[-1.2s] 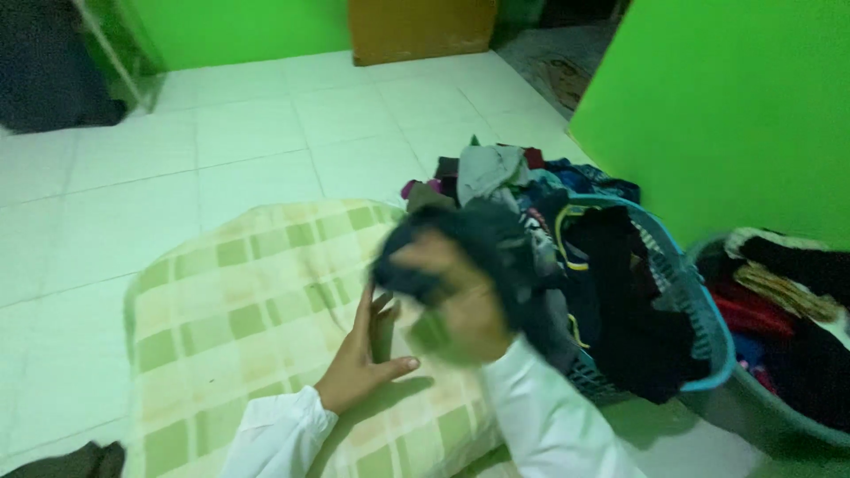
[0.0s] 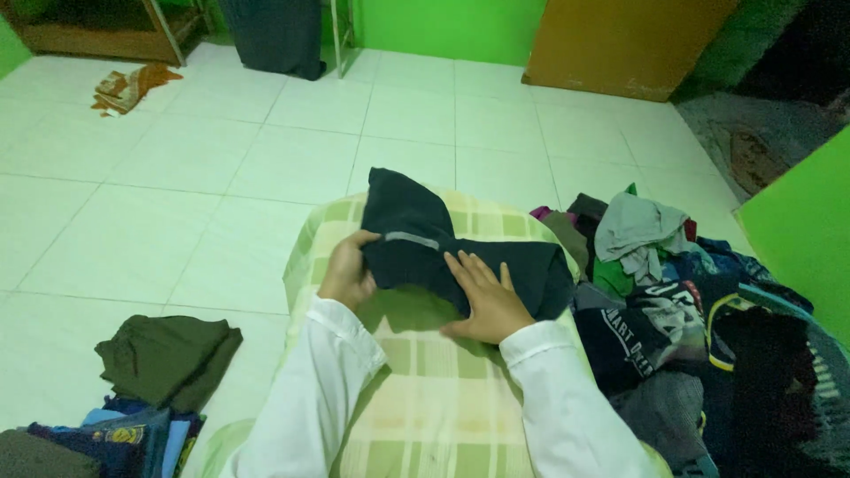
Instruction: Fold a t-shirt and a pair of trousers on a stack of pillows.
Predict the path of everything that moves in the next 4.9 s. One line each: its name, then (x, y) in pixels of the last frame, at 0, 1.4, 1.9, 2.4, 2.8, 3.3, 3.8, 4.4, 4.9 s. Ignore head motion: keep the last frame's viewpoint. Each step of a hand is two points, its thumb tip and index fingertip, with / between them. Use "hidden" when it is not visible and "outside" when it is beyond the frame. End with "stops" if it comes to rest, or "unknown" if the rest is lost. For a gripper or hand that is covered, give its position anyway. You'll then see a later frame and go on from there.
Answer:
dark navy short trousers with grey stripes: (449, 258) (425, 250) (423, 257) (485, 273) (451, 265) (461, 276) (447, 252) (438, 238) (462, 226)
left hand: (377, 235)/(387, 236) (355, 229)/(386, 221) (366, 225)/(381, 224) (435, 269)/(428, 250) (382, 264)/(365, 253) (413, 347)/(427, 257) (370, 247)/(364, 242) (371, 241)/(369, 239) (385, 165)/(369, 139)
right hand: (440, 328)/(448, 256) (479, 289)/(460, 260) (480, 296)/(463, 261) (576, 250)/(589, 225) (529, 269)/(532, 241) (535, 265)/(565, 241) (543, 241)/(563, 220) (451, 285)/(471, 269) (513, 252)/(538, 215)

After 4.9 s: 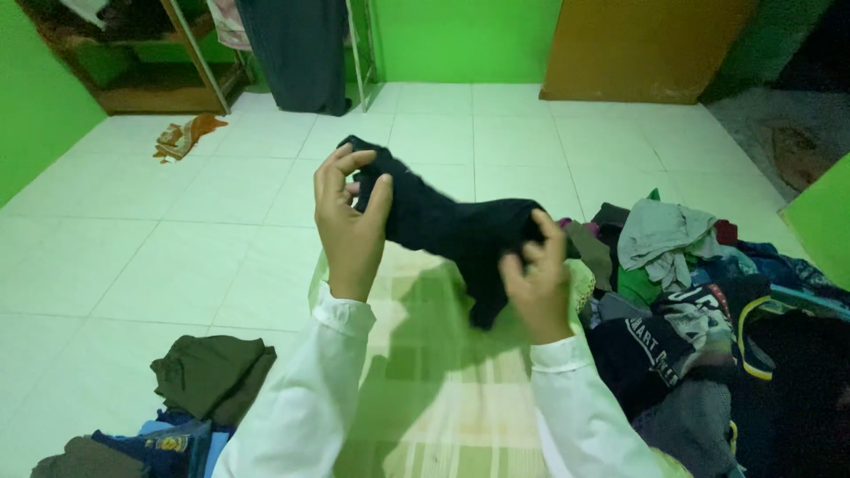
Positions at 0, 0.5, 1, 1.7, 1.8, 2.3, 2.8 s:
dark navy short trousers with grey stripes: (458, 232) (441, 318) (434, 322) (436, 332) stops
left hand: (383, 182)/(367, 160) (354, 314)/(354, 294) (354, 315)/(351, 302) (359, 320)/(345, 307) (361, 325)/(349, 310) (423, 317)/(415, 287) (406, 319)/(401, 295)
right hand: (511, 255)/(532, 219) (502, 352)/(498, 338) (489, 371)/(482, 320) (538, 363)/(502, 330) (542, 363)/(505, 332) (460, 318)/(446, 311) (446, 310)/(429, 297)

